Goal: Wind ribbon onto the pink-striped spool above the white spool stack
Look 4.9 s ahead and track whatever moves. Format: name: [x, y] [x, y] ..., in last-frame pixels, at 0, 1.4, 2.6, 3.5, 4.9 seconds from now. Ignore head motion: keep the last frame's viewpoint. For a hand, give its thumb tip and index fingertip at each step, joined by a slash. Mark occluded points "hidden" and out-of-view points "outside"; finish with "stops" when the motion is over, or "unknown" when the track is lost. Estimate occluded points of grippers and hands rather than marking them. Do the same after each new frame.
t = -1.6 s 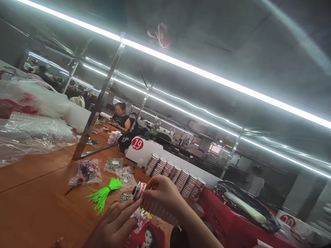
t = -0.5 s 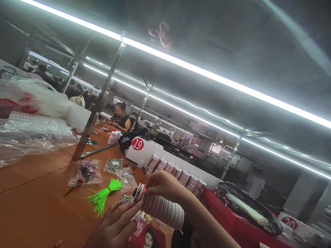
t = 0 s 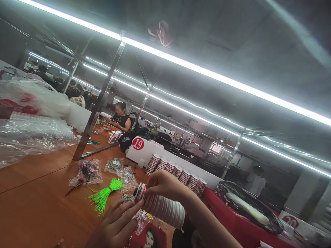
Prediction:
left hand: [130, 221]/[138, 224] [134, 221]/[140, 220] [136, 225]/[139, 222] [134, 222]/[141, 219] [135, 221]/[141, 220]
right hand: [144, 194]/[147, 192] [145, 194]/[147, 192] [147, 193]/[148, 188] [144, 194]/[147, 190] [144, 195]/[149, 185]

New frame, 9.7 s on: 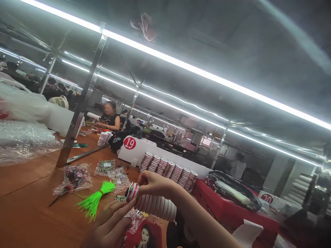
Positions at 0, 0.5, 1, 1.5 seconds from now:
right hand: [134, 194]/[141, 192] [133, 196]/[144, 193] [136, 193]/[140, 190] [135, 195]/[140, 183]

